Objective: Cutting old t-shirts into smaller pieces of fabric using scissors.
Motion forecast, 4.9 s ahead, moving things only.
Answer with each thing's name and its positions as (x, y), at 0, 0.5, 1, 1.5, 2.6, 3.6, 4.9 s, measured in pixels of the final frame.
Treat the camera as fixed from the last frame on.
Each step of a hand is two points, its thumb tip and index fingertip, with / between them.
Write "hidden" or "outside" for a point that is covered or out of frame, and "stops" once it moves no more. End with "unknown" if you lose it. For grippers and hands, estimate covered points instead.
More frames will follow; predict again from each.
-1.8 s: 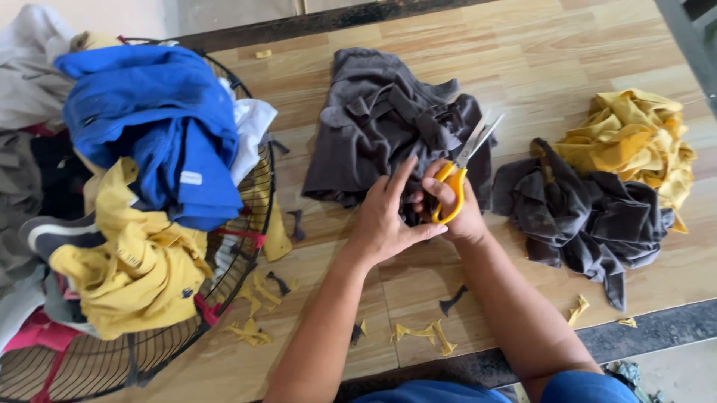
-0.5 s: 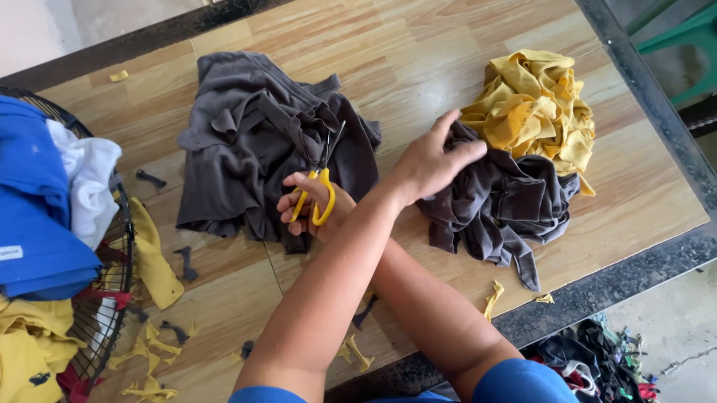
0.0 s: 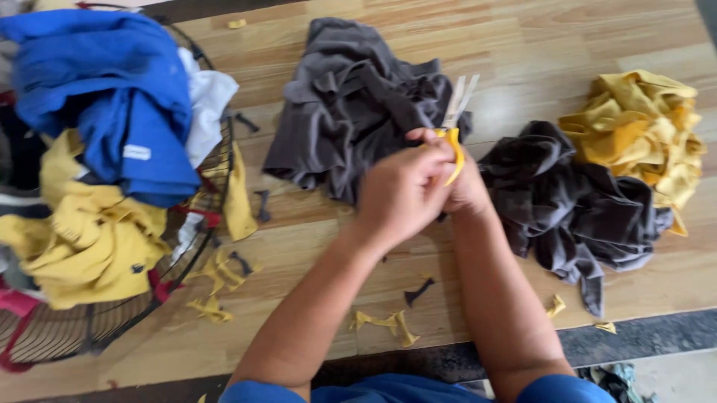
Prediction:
yellow-handled scissors: (450, 132) (469, 135) (456, 139) (417, 158) (444, 148) (400, 152) (419, 186)
dark gray t-shirt: (361, 112) (378, 108) (362, 104) (358, 103) (345, 106) (349, 99) (354, 113)
left hand: (452, 174)/(453, 165) (327, 151)/(325, 156) (318, 139)/(280, 132) (284, 119)/(285, 118) (338, 146)/(327, 182) (325, 165)/(336, 150) (352, 185)/(348, 183)
right hand: (431, 139)/(417, 136) (446, 132)/(438, 120) (414, 150)/(431, 125) (391, 169)/(395, 151) (408, 163)/(415, 128) (380, 169)/(393, 148) (404, 220)/(415, 185)

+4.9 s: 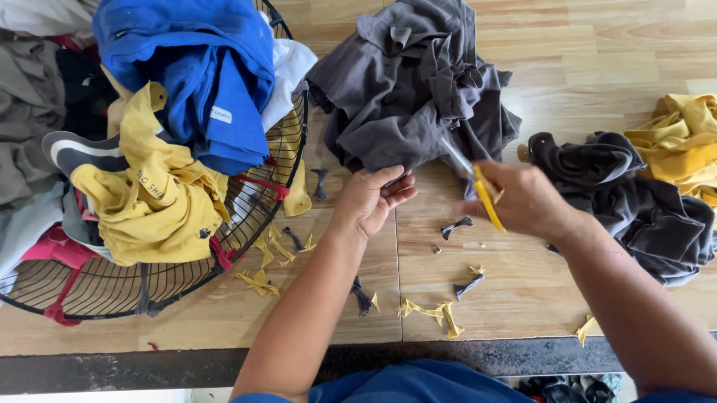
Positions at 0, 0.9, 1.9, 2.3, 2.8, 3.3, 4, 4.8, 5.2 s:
yellow-handled scissors: (477, 179) (433, 200) (428, 199) (426, 204) (429, 205) (453, 214) (491, 199) (504, 200) (484, 210)
left hand: (401, 170)/(396, 167) (407, 160)/(390, 153) (410, 171)/(393, 163) (405, 174)/(385, 164) (409, 179)/(387, 166) (369, 159)/(354, 166) (351, 139)/(354, 140) (427, 163)/(421, 163) (413, 160)/(406, 153)
right hand: (457, 211)/(471, 178) (412, 210)/(434, 232) (406, 215)/(425, 223) (413, 219)/(432, 227) (414, 219)/(434, 224) (442, 229)/(447, 224) (483, 215)/(498, 226) (497, 221)/(517, 232) (477, 234)/(485, 235)

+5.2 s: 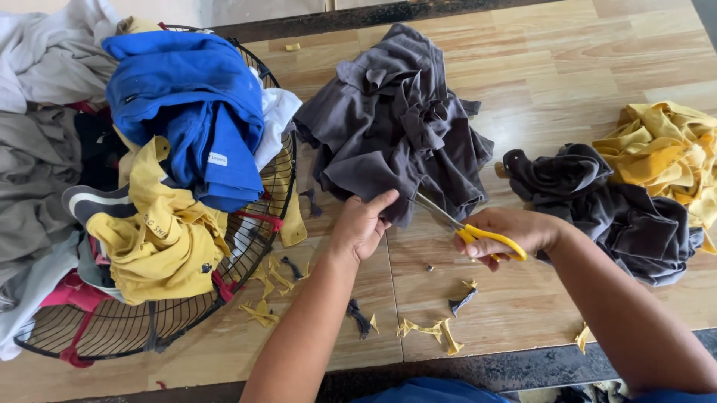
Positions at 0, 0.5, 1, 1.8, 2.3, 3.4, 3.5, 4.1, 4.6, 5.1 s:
yellow-handled scissors: (467, 232) (459, 237) (447, 228) (456, 241) (441, 235) (451, 234) (450, 233) (458, 236) (455, 232) (452, 234)
dark gray t-shirt: (394, 125) (400, 124) (397, 123) (401, 125) (401, 129) (402, 133) (405, 135) (401, 136) stops
left hand: (397, 191)/(391, 186) (379, 181)/(393, 183) (417, 197)/(402, 213) (414, 209)/(391, 173) (424, 222)/(397, 183) (428, 227)/(415, 212) (426, 230)/(410, 214) (425, 226)/(407, 206) (422, 219)/(408, 206) (419, 224)/(409, 225)
right hand: (463, 255)/(471, 255) (451, 264)/(458, 260) (437, 251)/(449, 249) (446, 264)/(457, 266) (430, 260)/(442, 256) (446, 269)/(454, 250) (446, 269)/(452, 248) (452, 265)/(464, 257) (451, 257)/(462, 253) (449, 265)/(454, 251)

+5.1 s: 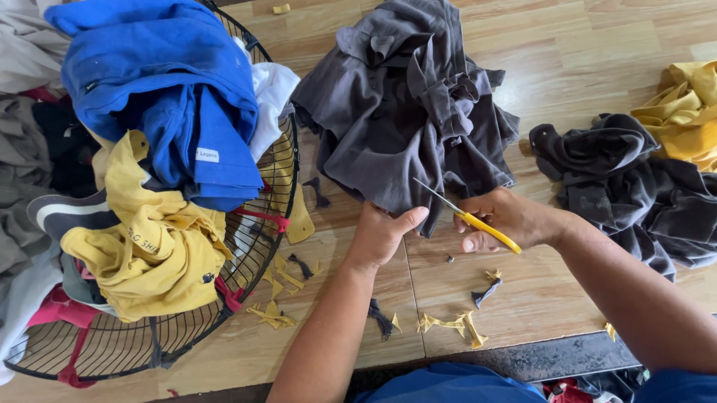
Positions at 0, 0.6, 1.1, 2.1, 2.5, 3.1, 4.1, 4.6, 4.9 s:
yellow-handled scissors: (465, 216) (462, 217) (466, 215) (463, 210) (453, 206) (457, 205) (453, 206) (454, 205) (449, 202)
left hand: (429, 209)/(418, 210) (433, 209)/(420, 204) (424, 200)/(408, 192) (420, 190)/(409, 181) (430, 198)/(416, 178) (431, 201)/(418, 183) (443, 214)/(426, 185) (416, 192)/(402, 179) (417, 193)/(403, 181)
right hand: (463, 251)/(467, 234) (456, 250)/(461, 232) (464, 252)/(475, 238) (462, 243)/(470, 231) (455, 241)/(452, 216) (456, 236)/(460, 221) (453, 240)/(456, 217) (454, 239)/(463, 225) (445, 233)/(455, 221)

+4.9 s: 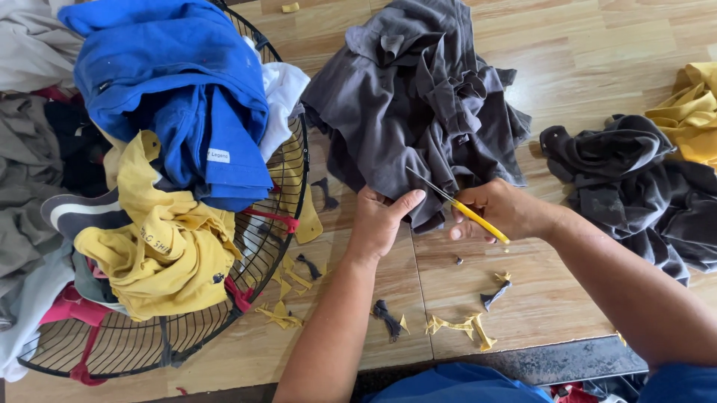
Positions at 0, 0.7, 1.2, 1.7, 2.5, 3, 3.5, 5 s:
left hand: (425, 196)/(411, 183) (440, 197)/(424, 186) (422, 189)/(408, 182) (419, 184)/(401, 170) (428, 196)/(408, 173) (423, 187)/(403, 167) (423, 193)/(405, 174) (423, 194)/(413, 168)
right hand: (454, 236)/(464, 224) (456, 237)/(465, 223) (451, 236)/(458, 224) (446, 231)/(457, 225) (441, 229)/(454, 223) (439, 227)/(457, 228) (434, 225)/(458, 232) (458, 243)/(473, 239)

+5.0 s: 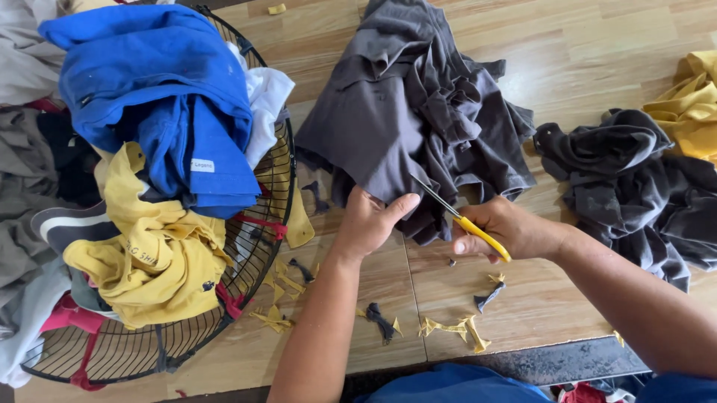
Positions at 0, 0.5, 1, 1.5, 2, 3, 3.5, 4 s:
yellow-handled scissors: (462, 221) (458, 219) (459, 219) (455, 212) (455, 211) (454, 212) (453, 209) (452, 205)
left hand: (418, 201)/(408, 175) (417, 205)/(404, 180) (417, 189)/(405, 171) (421, 192)/(403, 180) (416, 190)/(395, 172) (413, 193)/(389, 169) (415, 194)/(391, 167) (424, 201)/(400, 172)
right hand: (455, 250)/(470, 246) (454, 253)/(469, 243) (454, 251)/(470, 244) (453, 243)/(469, 237) (449, 244)/(464, 233) (447, 242)/(465, 238) (445, 238)/(464, 235) (444, 237)/(465, 232)

